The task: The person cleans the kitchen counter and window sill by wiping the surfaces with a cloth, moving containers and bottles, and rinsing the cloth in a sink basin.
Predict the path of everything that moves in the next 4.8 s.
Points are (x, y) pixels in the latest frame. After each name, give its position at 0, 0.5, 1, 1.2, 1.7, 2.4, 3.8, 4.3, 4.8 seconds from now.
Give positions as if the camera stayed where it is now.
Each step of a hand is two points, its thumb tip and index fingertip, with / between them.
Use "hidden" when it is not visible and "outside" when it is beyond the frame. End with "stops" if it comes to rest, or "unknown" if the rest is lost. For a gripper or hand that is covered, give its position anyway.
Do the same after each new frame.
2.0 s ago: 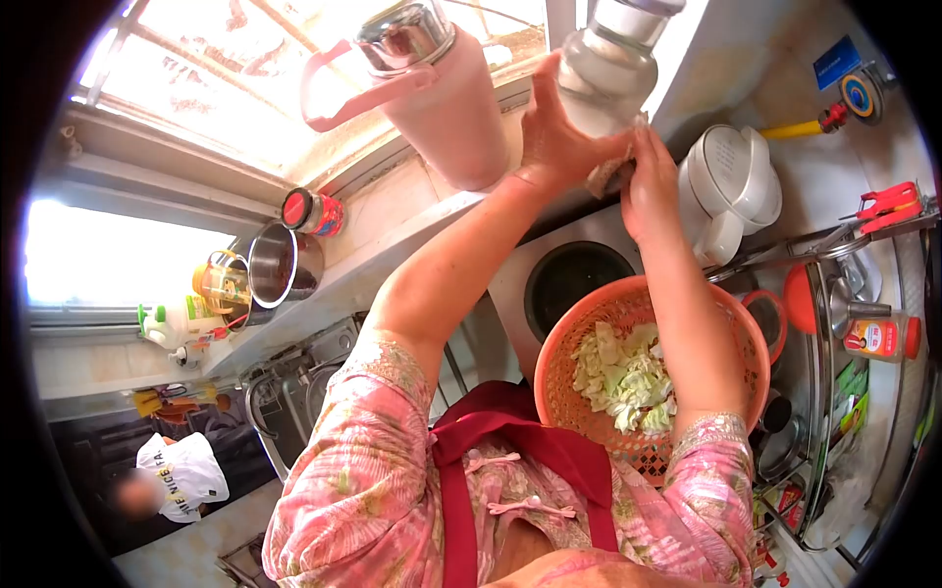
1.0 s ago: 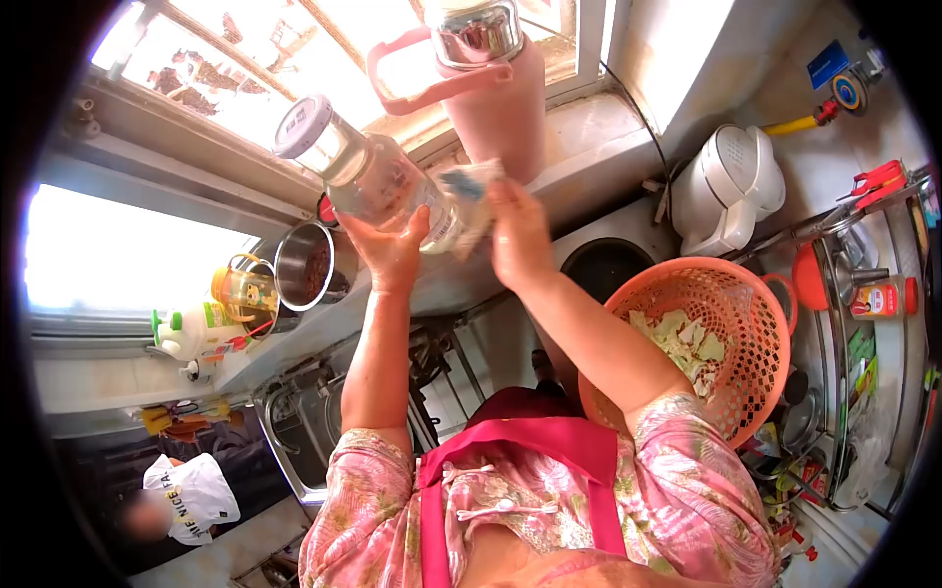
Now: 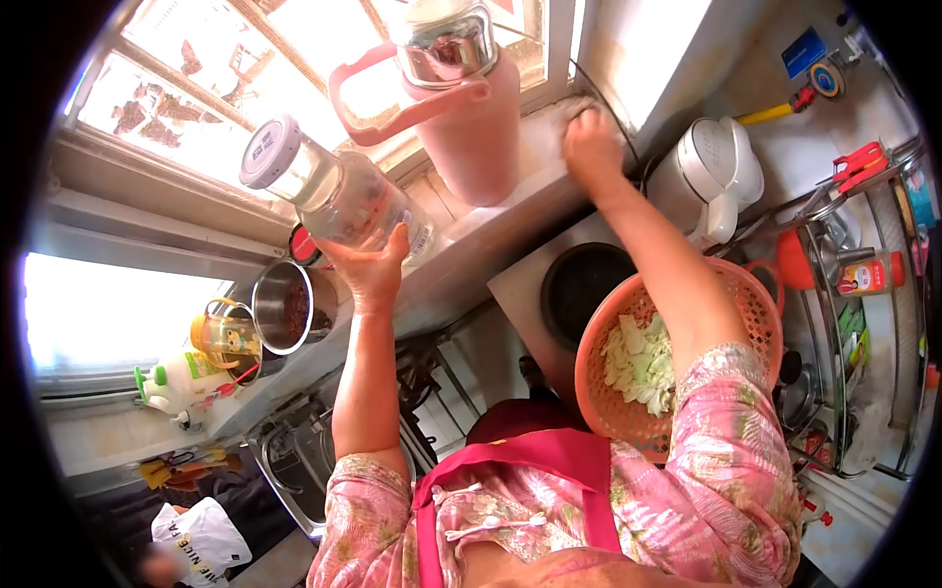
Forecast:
clear glass bottle with lid: (341, 196) (343, 191) (343, 197) (345, 192) (345, 193) (345, 191) (364, 176) (355, 175) (400, 223)
wiping cloth: (580, 110) (576, 102) (576, 107) (589, 128) (567, 101) (580, 106) (619, 175) (452, 264) (482, 312)
left hand: (402, 226)/(317, 202) (401, 225)/(318, 201) (401, 224)/(316, 200) (406, 225)/(322, 197) (406, 225)/(320, 199) (406, 225)/(322, 198) (411, 238)/(321, 201) (410, 226)/(329, 199) (476, 274)/(386, 225)
right hand: (567, 135)/(570, 131) (570, 129)/(577, 124) (571, 136)/(582, 113) (580, 155)/(594, 145) (561, 124)/(577, 117) (580, 137)/(583, 131) (619, 141)/(633, 152) (462, 245)/(462, 251) (485, 289)/(476, 280)

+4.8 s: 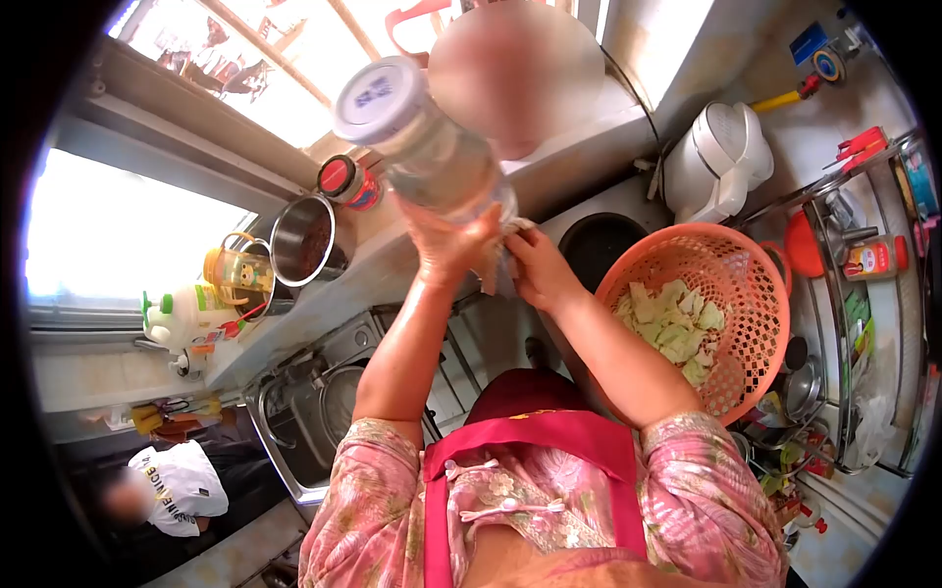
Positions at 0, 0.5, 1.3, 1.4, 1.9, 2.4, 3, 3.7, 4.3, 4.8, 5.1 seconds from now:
clear glass bottle with lid: (433, 151) (525, 85) (633, 29) (624, 39) stops
wiping cloth: (500, 253) (602, 148) (632, 147) (619, 145) (576, 146) (558, 109) (507, 140) (493, 136) (481, 100) (451, 111) (412, 143)
pink thermos: (508, 88) (508, 88) (508, 88) (508, 88) (508, 88) (484, 69) (341, 335) (336, 369) (348, 375) (354, 371) (371, 368)
left hand: (500, 204)/(420, 152) (643, 92)/(576, 35) (648, 79)/(594, 20) (642, 81)/(584, 27) (519, 107)/(423, 59) (378, 20)/outside (192, 354)/(227, 302) (226, 391)/(255, 349) (247, 389)/(272, 357) (256, 384)/(285, 352) (268, 378)/(299, 345)
right hand: (505, 230)/(497, 223) (615, 125)/(604, 123) (641, 135)/(640, 131) (629, 124)/(626, 124) (582, 123)/(585, 115) (558, 107)/(564, 97) (504, 134)/(509, 128) (483, 141)/(495, 118) (479, 99)/(487, 98) (454, 108)/(459, 103) (427, 134)/(425, 125)

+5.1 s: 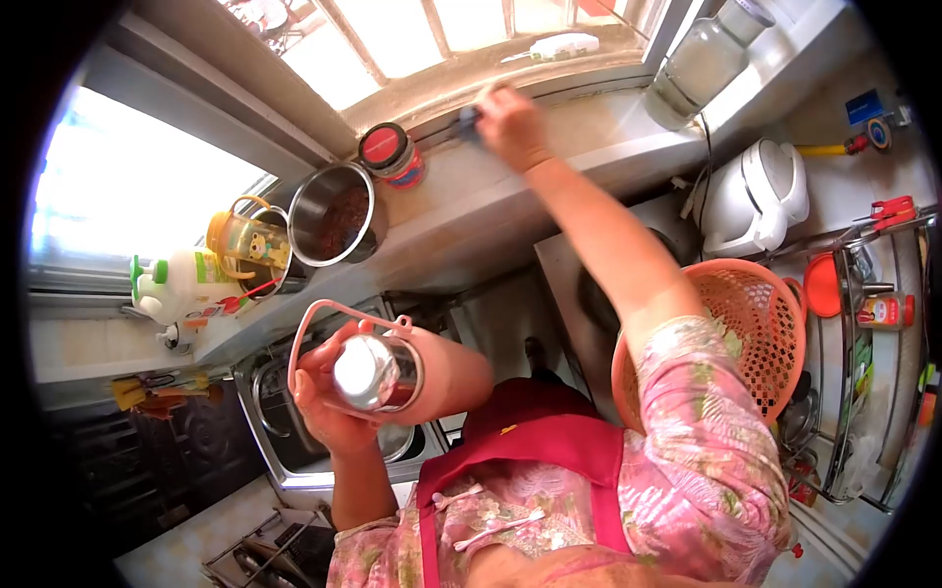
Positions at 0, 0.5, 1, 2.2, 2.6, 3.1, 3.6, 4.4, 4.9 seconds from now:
wiping cloth: (468, 123) (501, 119) (531, 107) (612, 96) (496, 209) (589, 192) (674, 152) (707, 129) (744, 125)
pink thermos: (412, 375) (409, 371) (437, 315) (492, 69) (528, 56) (641, 57) (651, 73) (646, 79) (646, 79)
left hand: (289, 382)/(332, 345) (264, 381)/(308, 333) (234, 320)/(296, 262) outside outside outside outside (395, 260)/(438, 212) (392, 305)/(433, 267)
right hand: (486, 117)/(486, 107) (527, 110)/(521, 97) (551, 102)/(548, 104) (583, 109)/(603, 103) (529, 198)/(520, 192) (603, 195)/(601, 183) (653, 148)/(651, 150) (683, 127)/(685, 129) (725, 126)/(730, 133)

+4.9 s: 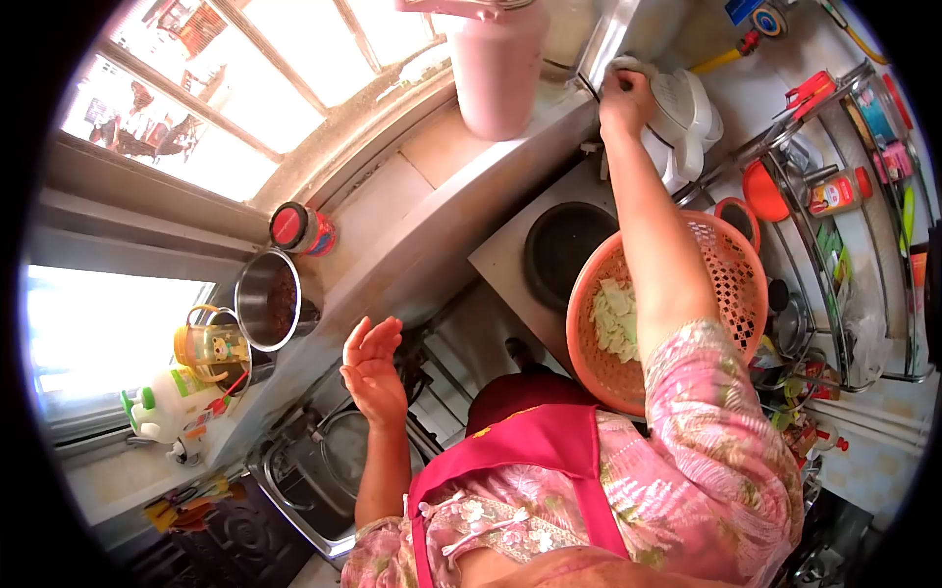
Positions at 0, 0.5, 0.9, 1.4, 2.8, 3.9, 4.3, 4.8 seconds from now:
wiping cloth: (624, 69) (601, 97) (602, 106) (589, 130) (506, 185) (557, 182) (535, 180) (461, 152)
pink thermos: (496, 66) (496, 66) (496, 66) (496, 66) (465, 47) (501, 74) stops
left hand: (339, 365)/(366, 319) (511, 217)/(520, 207) (608, 150)/(605, 134) (604, 155)/(603, 151) (492, 127)/(411, 87) (518, 154)/(468, 114) (579, 359)/(566, 343) (583, 329)/(565, 315)
right hand: (604, 78)/(614, 83) (594, 87)/(604, 96) (594, 82)/(606, 87) (580, 90)/(588, 105) (500, 152)/(502, 137) (575, 165)/(568, 163) (555, 151)/(543, 149) (462, 132)/(461, 132)

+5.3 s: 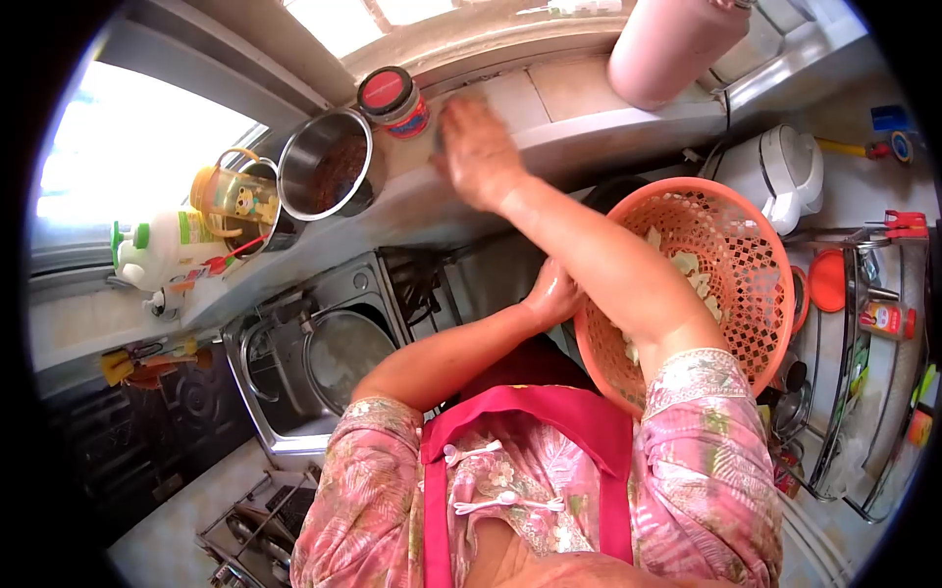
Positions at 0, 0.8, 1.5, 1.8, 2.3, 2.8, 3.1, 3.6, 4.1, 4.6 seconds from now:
wiping cloth: (446, 129) (473, 139) (773, 351) (648, 334) (633, 360) (617, 385) (525, 393) (452, 114) (524, 73) (445, 161)
orange colander of chopped cabbage: (684, 294) (663, 257) (644, 276) (645, 296) (693, 292) (685, 293) (657, 268) stops
small red-lidded jar: (393, 101) (393, 101) (393, 101) (393, 101) (393, 101) (393, 101) (393, 101) (393, 101) (397, 89) (427, 67)
left hand: (595, 266)/(599, 249) (552, 231)/(547, 214) (547, 198)/(547, 201) (529, 214)/(530, 211) (540, 251)/(545, 246) (573, 273)/(564, 268) (483, 277)/(468, 259) (330, 240)/(289, 195) (411, 120)/(383, 74) (451, 105)/(401, 55)
right hand: (450, 146)/(461, 105) (476, 161)/(478, 150) (804, 333)/(800, 316) (664, 297)/(655, 292) (647, 244)/(634, 236) (631, 354)/(621, 350) (552, 347)/(539, 326) (472, 133)/(477, 100) (508, 112)/(514, 83) (465, 156)/(460, 128)

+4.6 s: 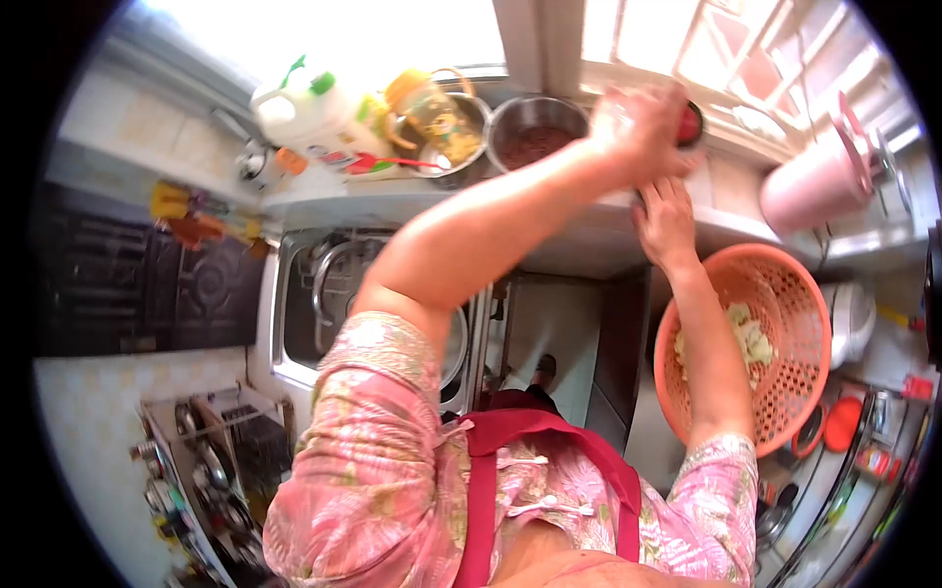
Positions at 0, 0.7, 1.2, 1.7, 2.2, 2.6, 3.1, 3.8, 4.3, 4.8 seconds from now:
wiping cloth: (642, 198) (625, 165) (633, 167) (641, 170) stops
small red-lidded jar: (683, 126) (428, 235) (335, 190) (378, 127) (424, 97) (417, 120) (424, 130) (439, 132) (426, 128) (433, 135)
yellow sippy cup: (431, 116) (431, 116) (432, 115) (456, 90) (461, 93) (468, 100) (460, 101) (467, 98) stops
steel pot with brown contents: (536, 138) (536, 138) (536, 138) (536, 138) (536, 138) (536, 138) (536, 138) (536, 138) (558, 155) (739, 178)
left hand: (693, 166)/(669, 104) (431, 260)/(409, 191) (344, 213)/(310, 158) (389, 141)/(353, 95) (432, 118)/(411, 77) (421, 140)/(427, 93) (422, 149)/(409, 97) (443, 149)/(420, 102) (448, 148)/(394, 107) (451, 160)/(388, 119)
right hand: (648, 202)/(653, 178) (615, 163)/(620, 136) (449, 76)/(452, 78) (485, 76)/(500, 66) (476, 95)/(498, 91) (484, 91)/(509, 92) (455, 105)/(483, 95) (518, 86)/(538, 85) (578, 197)/(591, 186) (741, 211)/(755, 211)

